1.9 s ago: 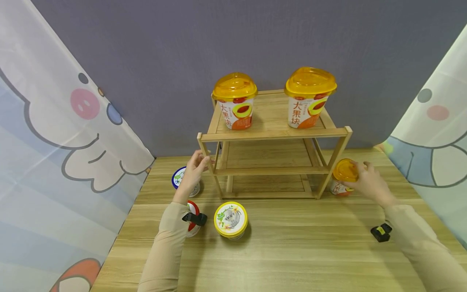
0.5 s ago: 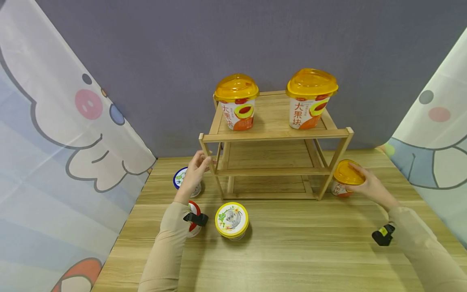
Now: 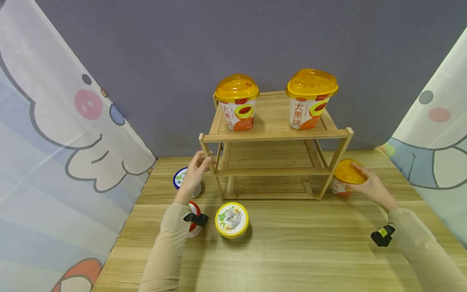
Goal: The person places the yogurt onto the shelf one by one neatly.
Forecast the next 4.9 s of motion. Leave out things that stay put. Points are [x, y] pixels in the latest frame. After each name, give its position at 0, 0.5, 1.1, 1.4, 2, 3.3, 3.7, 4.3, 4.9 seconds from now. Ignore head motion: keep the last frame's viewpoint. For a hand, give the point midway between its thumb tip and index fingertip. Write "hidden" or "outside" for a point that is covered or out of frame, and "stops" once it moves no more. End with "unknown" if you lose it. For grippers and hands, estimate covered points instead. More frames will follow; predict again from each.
peach yogurt cup with orange domed lid: [347, 177] [353, 175] [358, 174] [362, 174] [369, 176] [334, 176] [315, 174] [294, 170] [273, 166]
right hand: [355, 175] [360, 173] [368, 171] [372, 171] [379, 174] [338, 176] [316, 174] [297, 170] [273, 165]

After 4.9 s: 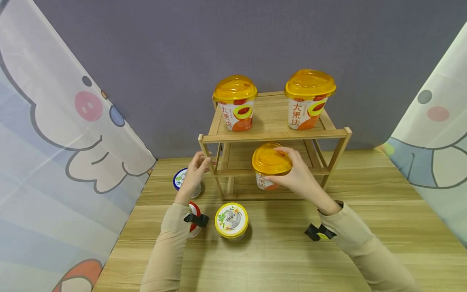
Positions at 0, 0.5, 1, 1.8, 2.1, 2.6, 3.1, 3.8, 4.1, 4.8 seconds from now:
peach yogurt cup with orange domed lid: [271, 166] [258, 165] [249, 163] [240, 157] [240, 155] stops
right hand: [272, 165] [257, 162] [248, 159] [238, 147] [238, 144] [236, 142] [236, 143] [239, 146] [246, 147] [260, 153]

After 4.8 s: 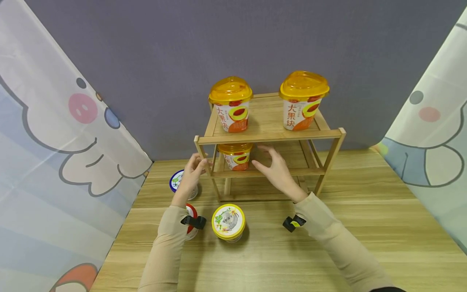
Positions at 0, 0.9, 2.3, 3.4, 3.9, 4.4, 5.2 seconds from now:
left hand: [204, 158] [204, 158] [204, 159] [203, 158] [204, 158] [204, 161] [210, 186]
right hand: [256, 154] [288, 164] [349, 157] [339, 152] stops

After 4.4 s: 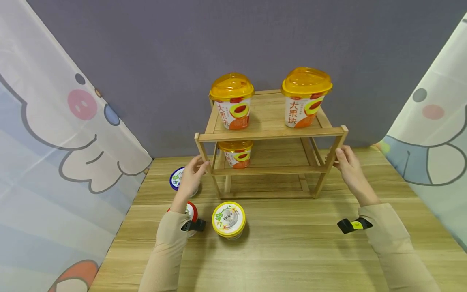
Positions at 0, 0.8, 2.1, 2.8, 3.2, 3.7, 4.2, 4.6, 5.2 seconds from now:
left hand: [205, 158] [210, 184] [236, 229] [237, 230] [237, 229] [236, 229] [234, 226] stops

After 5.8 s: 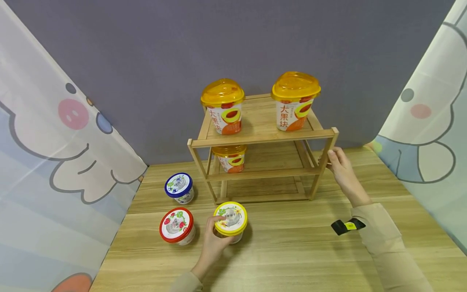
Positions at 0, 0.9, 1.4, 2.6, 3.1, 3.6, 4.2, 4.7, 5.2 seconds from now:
yogurt tub with yellow-rimmed koala lid: [230, 221] [241, 199] [254, 190] [277, 171] [283, 165] [285, 161] [285, 157] [287, 156] [288, 153]
left hand: [230, 232] [243, 208] [256, 198] [281, 176] [288, 169] [291, 163] [290, 157] [291, 152] [292, 147]

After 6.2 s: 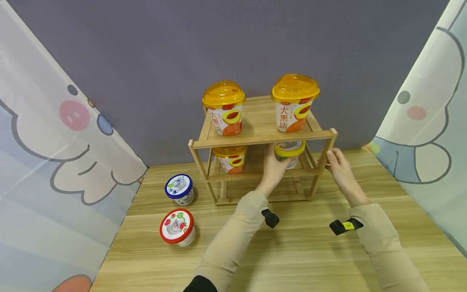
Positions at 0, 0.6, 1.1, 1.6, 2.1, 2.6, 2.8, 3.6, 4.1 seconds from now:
left hand: [290, 145] [283, 153] [280, 164] [274, 176] [266, 191] [251, 206] [245, 211] [216, 223] [202, 224]

